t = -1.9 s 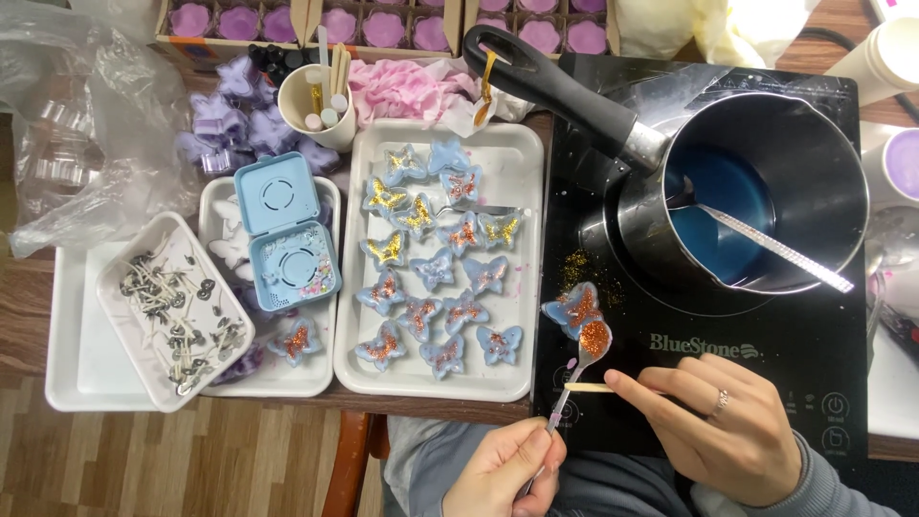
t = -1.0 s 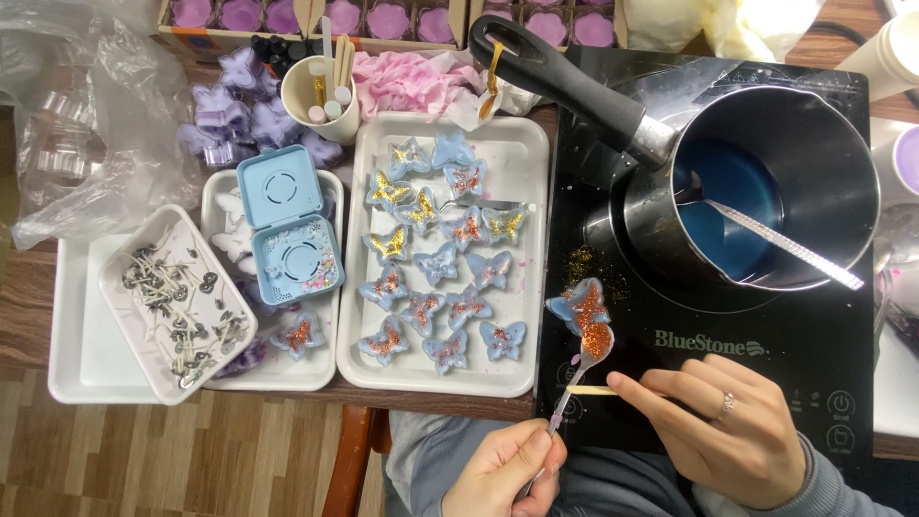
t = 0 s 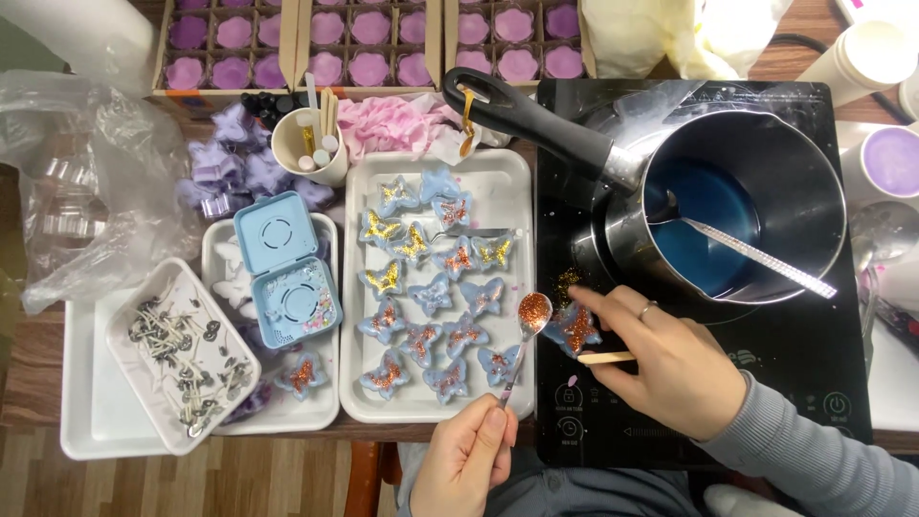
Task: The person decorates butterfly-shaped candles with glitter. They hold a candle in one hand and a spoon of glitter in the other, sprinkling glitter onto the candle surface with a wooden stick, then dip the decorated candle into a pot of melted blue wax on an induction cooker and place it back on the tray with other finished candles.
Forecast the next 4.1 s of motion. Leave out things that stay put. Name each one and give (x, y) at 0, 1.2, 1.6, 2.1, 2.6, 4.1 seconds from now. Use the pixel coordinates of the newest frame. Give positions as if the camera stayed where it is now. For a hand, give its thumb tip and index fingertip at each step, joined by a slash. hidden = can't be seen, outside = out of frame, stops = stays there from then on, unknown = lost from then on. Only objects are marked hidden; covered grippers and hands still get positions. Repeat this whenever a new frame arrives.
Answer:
metal spoon with copper glitter: (520, 355) (431, 329) (428, 294) (421, 274) (417, 261) (393, 254)
wooden stick: (609, 358) (500, 282) (489, 225) (485, 220) (474, 215) (448, 193)
blue butterfly candle with heavy copper glitter: (574, 329) (462, 268) (478, 203) (474, 194) (463, 188) hidden
left hand: (499, 409)/(507, 445) (414, 387)/(431, 416) (412, 342)/(425, 375) (404, 316)/(416, 351) (399, 303)/(411, 335) (379, 294)/(397, 323)
right hand: (587, 368)/(571, 280) (477, 294)/(490, 245) (503, 224)/(523, 196) (504, 219)/(521, 198) (492, 222)/(503, 188) (444, 209)/(454, 180)

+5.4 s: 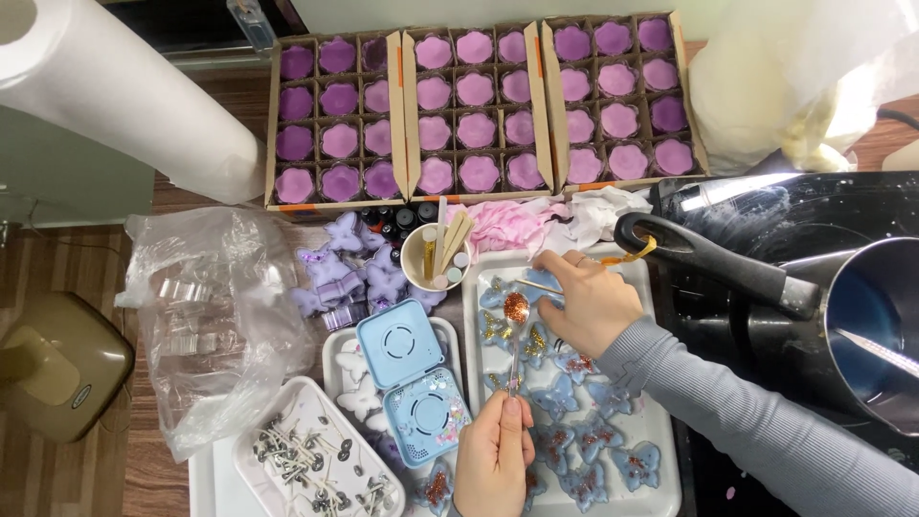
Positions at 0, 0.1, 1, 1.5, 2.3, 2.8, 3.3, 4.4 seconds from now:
metal spoon with copper glitter: (515, 350) (515, 353) (647, 449) (696, 479) (697, 479) (695, 484) (711, 501) (729, 504)
wooden stick: (541, 287) (542, 290) (750, 458) (773, 488) (788, 495) (811, 478) outside (783, 515)
blue butterfly candle: (541, 280) (541, 281) (738, 441) (757, 461) (752, 469) (769, 484) stops
left hand: (511, 399)/(525, 427) (509, 402)/(525, 430) (642, 514)/outside outside outside outside outside outside
right hand: (542, 305)/(541, 269) (543, 306)/(543, 267) (734, 467)/(725, 410) (749, 494)/(757, 433) (760, 485)/(750, 443) (806, 485)/(803, 441) outside outside/(815, 503)

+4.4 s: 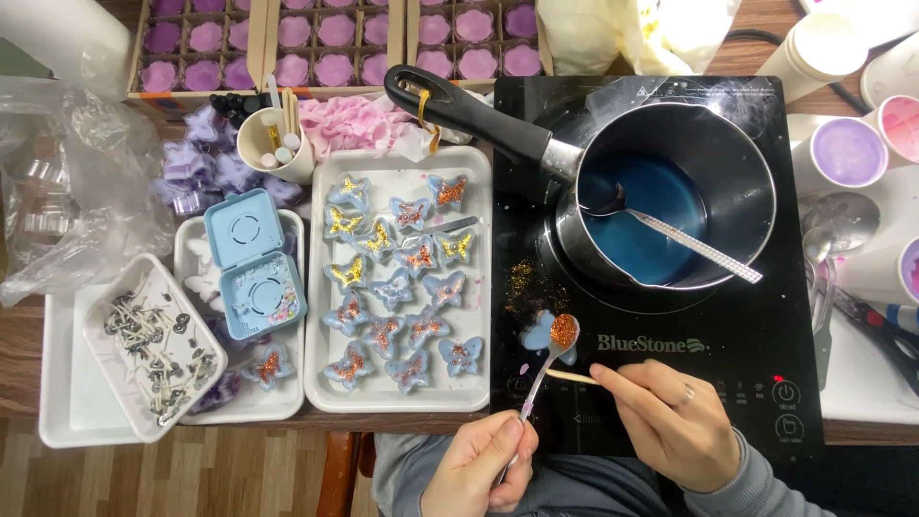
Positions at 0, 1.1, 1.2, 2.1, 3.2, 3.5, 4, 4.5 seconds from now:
wooden stick: (580, 378) (562, 396) (558, 394) (566, 394) (574, 396) (571, 401) (575, 395) (577, 407)
right hand: (616, 387)/(603, 363) (596, 406)/(580, 381) (596, 403)/(577, 379) (608, 402)/(587, 377) (617, 405)/(597, 381) (615, 409)/(594, 386) (616, 404)/(598, 379) (626, 411)/(602, 390)

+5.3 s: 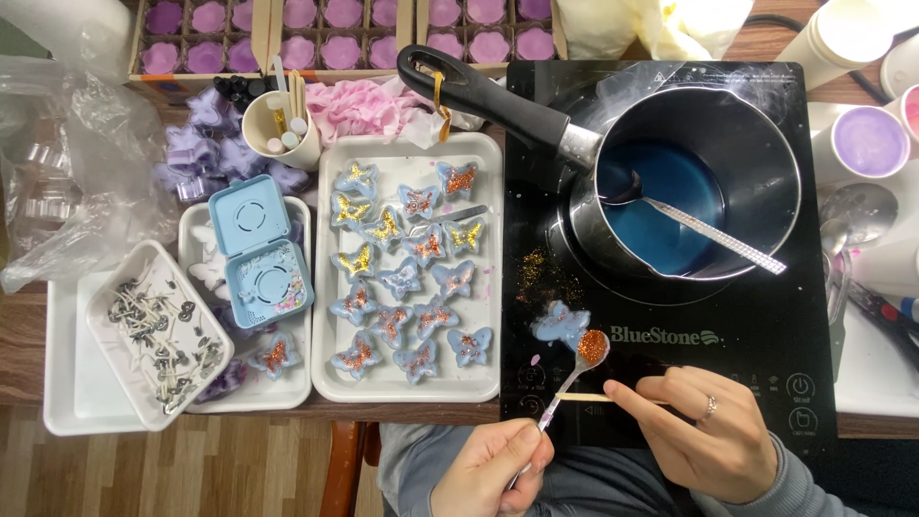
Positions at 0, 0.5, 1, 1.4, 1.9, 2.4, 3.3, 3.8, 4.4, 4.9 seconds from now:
metal spoon with copper glitter: (566, 385) (568, 389) (567, 392) (563, 391) (567, 380) (551, 377) (544, 366) (542, 367) (537, 376) (543, 380)
wooden stick: (592, 398) (592, 398) (591, 402) (590, 403) (598, 394) (572, 390) (560, 378) (556, 386) (548, 397) (560, 396)
left hand: (530, 427)/(533, 467) (533, 433)/(534, 473) (534, 436)/(533, 475) (528, 437)/(529, 475) (531, 425)/(532, 463) (517, 420)/(520, 461) (512, 402)/(517, 441) (510, 404)/(515, 444) (504, 417)/(505, 458) (511, 419)/(512, 459)
right hand: (637, 405)/(616, 381) (639, 406)/(617, 381) (639, 409)/(617, 383) (637, 410)/(614, 384) (643, 398)/(625, 377) (617, 398)/(596, 374) (606, 391)/(585, 365) (601, 397)/(579, 368) (592, 406)/(570, 376) (606, 406)/(583, 377)

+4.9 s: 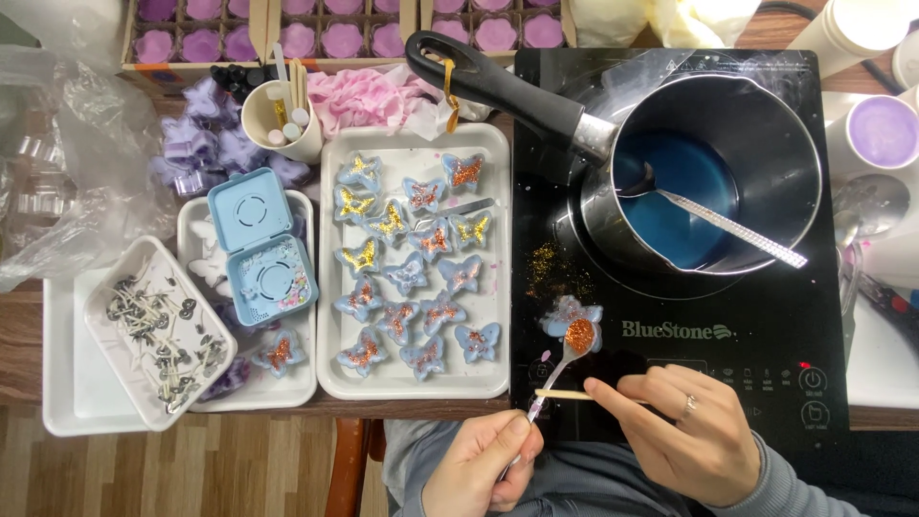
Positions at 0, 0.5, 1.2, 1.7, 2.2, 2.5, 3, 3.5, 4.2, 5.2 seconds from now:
metal spoon with copper glitter: (553, 378) (555, 380) (549, 378) (555, 379) (565, 369) (563, 369) (529, 341) (527, 323) (523, 321) (533, 335)
wooden stick: (572, 395) (570, 395) (560, 397) (563, 396) (570, 394) (579, 401) (665, 344) (610, 347) (613, 357) (600, 332)
blue butterfly candle: (572, 320) (572, 320) (572, 320) (572, 320) (572, 320) (572, 320) (572, 320) (578, 321) (575, 320) (581, 304)
left hand: (520, 418)/(521, 459) (519, 419)/(522, 460) (513, 417)/(514, 460) (516, 418)/(518, 460) (528, 406)/(530, 448) (526, 406)/(529, 448) (503, 391)/(508, 428) (509, 370)/(511, 405) (502, 370)/(502, 408) (511, 382)/(511, 417)
right hand: (618, 405)/(596, 376) (619, 409)/(594, 378) (609, 410)/(584, 378) (613, 411)/(588, 378) (618, 407)/(596, 376) (632, 408)/(608, 382) (667, 360)/(656, 344) (586, 355)/(596, 301) (583, 353)/(594, 301) (579, 338)/(597, 284)

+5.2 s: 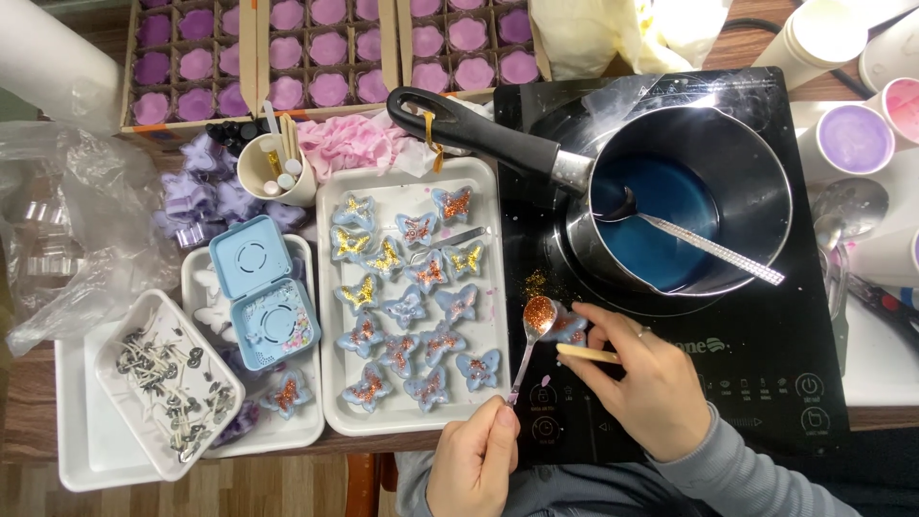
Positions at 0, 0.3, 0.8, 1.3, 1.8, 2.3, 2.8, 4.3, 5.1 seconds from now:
wooden stick: (589, 353) (607, 346) (603, 344) (584, 328) (557, 343) (552, 352) (538, 379) (535, 384) (528, 392)
left hand: (506, 409)/(509, 444) (503, 408)/(505, 432) (505, 406)/(508, 425) (501, 405)/(503, 416) (505, 407)/(501, 418) (502, 409)/(496, 417) (502, 409)/(500, 417) (503, 408)/(496, 413) (499, 414)/(493, 420)
right hand: (569, 361)/(582, 306) (601, 365)/(619, 316) (631, 359)/(615, 332) (627, 354)/(608, 318) (608, 368)/(584, 338) (602, 381)/(576, 344) (583, 403)/(559, 368) (579, 413)/(557, 373) (576, 421)/(551, 381)

